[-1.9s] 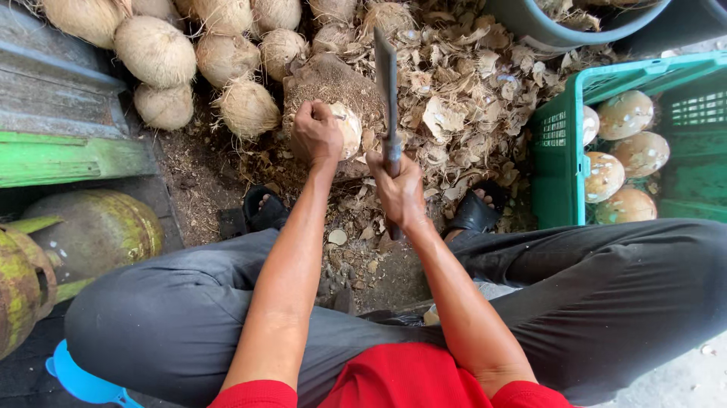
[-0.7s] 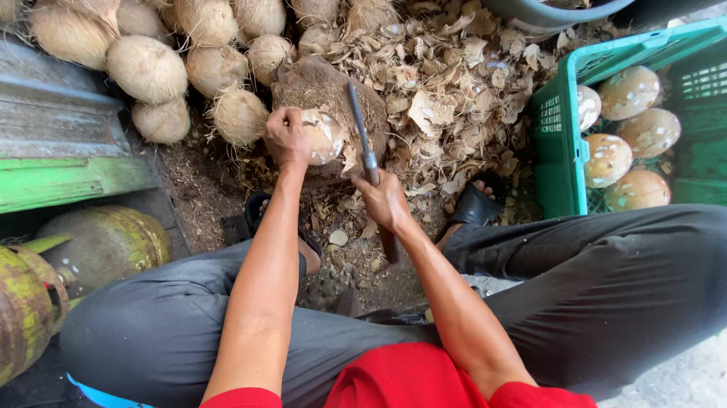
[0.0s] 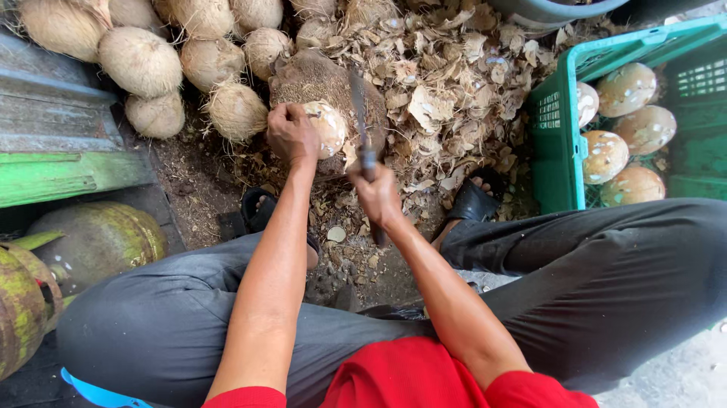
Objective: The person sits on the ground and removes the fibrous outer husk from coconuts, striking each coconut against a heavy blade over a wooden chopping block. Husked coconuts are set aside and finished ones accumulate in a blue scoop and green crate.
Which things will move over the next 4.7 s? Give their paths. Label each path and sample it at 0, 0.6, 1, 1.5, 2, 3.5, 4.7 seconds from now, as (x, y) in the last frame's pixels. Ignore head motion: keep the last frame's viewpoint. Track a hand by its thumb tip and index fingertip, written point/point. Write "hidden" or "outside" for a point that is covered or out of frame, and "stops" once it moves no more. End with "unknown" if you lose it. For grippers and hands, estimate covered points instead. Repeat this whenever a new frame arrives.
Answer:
machete with wooden handle: (367, 152) (388, 125) (365, 153) (374, 144) (381, 132) (379, 133) (367, 158)
left hand: (287, 105)/(299, 116) (312, 107)/(298, 105) (308, 96)/(312, 109) (308, 99)/(311, 112) (307, 100)/(306, 111) (311, 100)/(316, 111) (292, 97)/(297, 114)
right hand: (357, 169)/(363, 184) (378, 156)/(388, 157) (356, 171)/(365, 183) (361, 162)/(373, 177) (366, 159)/(367, 173) (364, 162)/(367, 174) (353, 177)/(363, 191)

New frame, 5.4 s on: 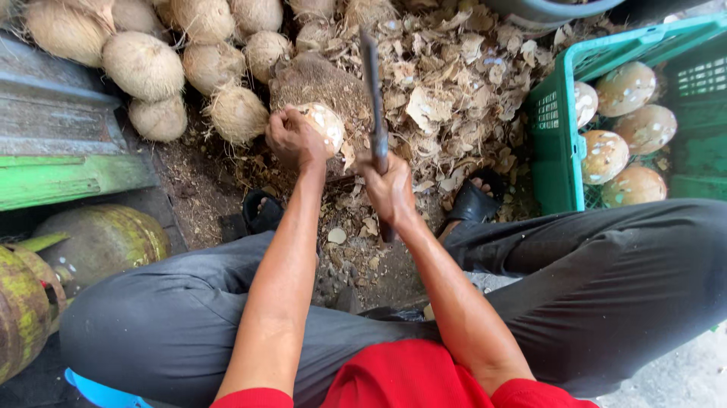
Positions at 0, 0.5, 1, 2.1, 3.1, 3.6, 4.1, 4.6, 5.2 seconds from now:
machete with wooden handle: (378, 135) (360, 162) (360, 155) (381, 128) (366, 155) (380, 138) (375, 133) (363, 153) (371, 139)
left hand: (288, 107)/(295, 120) (290, 112)/(297, 126) (297, 102)/(295, 113) (292, 105)/(295, 119) (294, 100)/(305, 110) (302, 99)/(310, 112) stops
right hand: (365, 165)/(362, 171) (355, 178)/(362, 191) (348, 178)/(352, 187) (363, 162)/(364, 172) (352, 173)/(366, 188) (362, 160)/(371, 177) (356, 161)/(359, 171) (355, 178)/(363, 193) (352, 163)/(365, 179)

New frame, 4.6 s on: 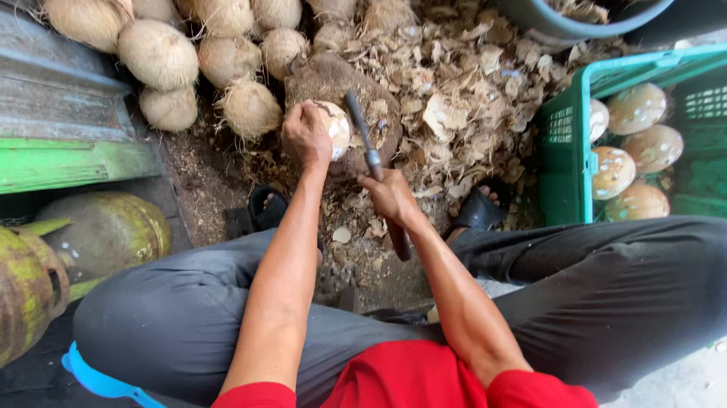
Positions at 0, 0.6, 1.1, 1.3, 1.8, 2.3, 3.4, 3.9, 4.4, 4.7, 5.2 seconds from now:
machete with wooden handle: (371, 156) (381, 143) (377, 155) (383, 138) (367, 162) (366, 158) (370, 157) (370, 162) (374, 158) (377, 155) (391, 140)
left hand: (312, 102)/(320, 111) (313, 102)/(316, 115) (308, 106)/(318, 114) (315, 104)/(321, 116) (314, 105)/(320, 114) (303, 108)/(308, 120) (301, 108)/(307, 114) (289, 100)/(299, 118) (332, 100)/(315, 104) (318, 98)/(318, 105) (326, 101)/(324, 109)
right hand: (362, 180)/(369, 196) (361, 165)/(372, 182) (366, 175)/(369, 186) (368, 168)/(376, 182) (356, 183)/(362, 193) (360, 181)/(365, 194) (356, 173)/(367, 188) (355, 177)/(365, 189) (359, 173)/(372, 188) (363, 173)/(370, 185) (371, 166)/(376, 182)

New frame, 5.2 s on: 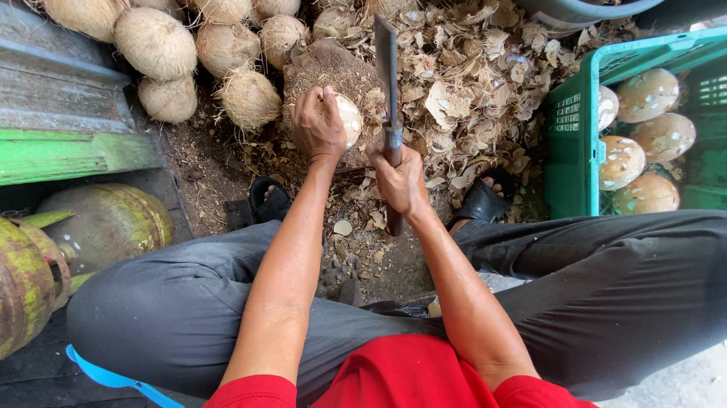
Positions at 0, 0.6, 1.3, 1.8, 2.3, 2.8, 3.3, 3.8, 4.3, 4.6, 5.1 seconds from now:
partly shelled pale coconut: (336, 121) (330, 121) (332, 124) (339, 121) (334, 123) (327, 125) (320, 125) (317, 125) (335, 118) stops
machete with wooden handle: (393, 129) (374, 155) (374, 152) (382, 147) (393, 153) (371, 154) (364, 158) (369, 148) (391, 134) (402, 120) (372, 149)
left hand: (327, 90)/(325, 98) (326, 91)/(323, 94) (323, 89)/(314, 103) (328, 90)/(321, 108) (328, 94)/(325, 100) (325, 94)/(320, 98) (313, 100)/(312, 103) (324, 102)/(294, 104) (316, 91)/(326, 95) (318, 92)/(326, 99) (320, 96)/(329, 103)
right hand: (373, 156)/(378, 173) (365, 178)/(370, 184) (362, 170)/(366, 182) (367, 160)/(378, 177) (376, 169)/(389, 178) (358, 174)/(369, 186) (350, 175)/(363, 188) (357, 169)/(369, 170) (377, 145)/(382, 156) (381, 143)/(387, 160) (368, 166)/(371, 180)

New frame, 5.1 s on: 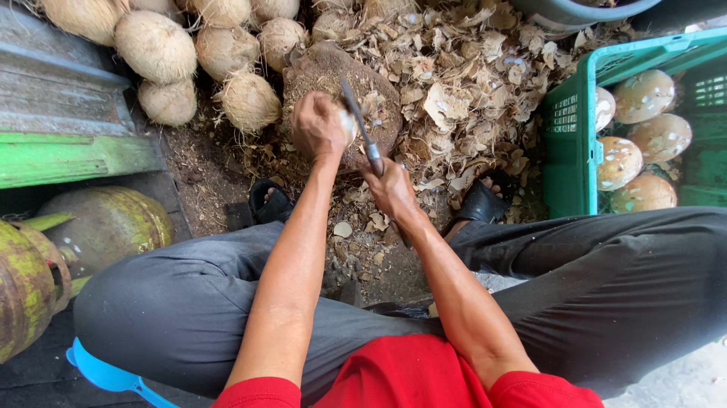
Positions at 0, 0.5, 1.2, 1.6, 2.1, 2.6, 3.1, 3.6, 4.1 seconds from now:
partly shelled pale coconut: (332, 124) (334, 121) (330, 124) (323, 126) (323, 125) (324, 123) (316, 122) (336, 112) (340, 115)
machete with wooden handle: (371, 151) (384, 141) (377, 151) (378, 153) (368, 147) (380, 132) (390, 136) (388, 144) (381, 147)
left hand: (319, 98)/(328, 106) (317, 94)/(328, 100) (317, 101)/(324, 106) (310, 104)/(317, 110) (303, 101)/(312, 113) (306, 102)/(312, 108) (303, 94)/(301, 113) (343, 92)/(324, 85) (328, 82)/(337, 101)
right hand: (368, 168)/(371, 181) (370, 158)/(378, 172) (362, 159)/(375, 177) (360, 164)/(365, 176) (354, 159)/(365, 177) (364, 153)/(375, 171) (371, 154)/(383, 166) (375, 162)/(378, 171) (372, 164)/(378, 178)

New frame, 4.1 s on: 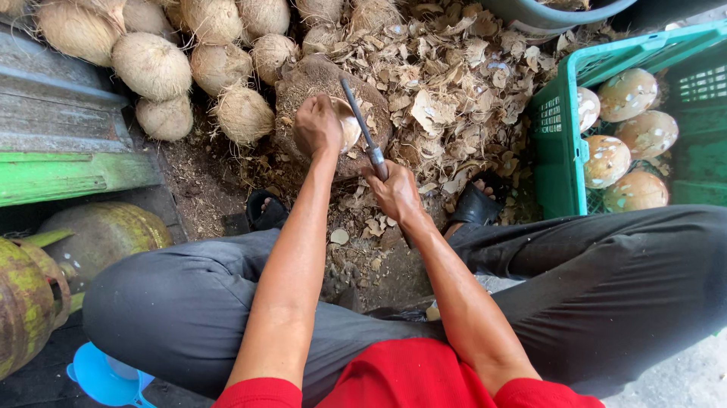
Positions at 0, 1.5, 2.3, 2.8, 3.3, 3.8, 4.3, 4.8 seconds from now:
machete with wooden handle: (375, 154) (382, 146) (372, 155) (375, 159) (378, 155) (378, 154) (389, 148) (394, 135)
left hand: (321, 93)/(330, 111) (332, 92)/(321, 97) (326, 105)/(318, 99) (333, 111)/(329, 108) (337, 113)/(328, 103) (343, 115)/(334, 106) (345, 113)/(332, 101) (327, 107)/(321, 109)
right hand: (366, 170)/(373, 184) (364, 163)/(376, 177) (356, 171)/(369, 189) (358, 172)/(357, 179) (362, 178)/(367, 191) (363, 171)/(377, 181) (371, 163)/(372, 170) (371, 156)/(381, 172)

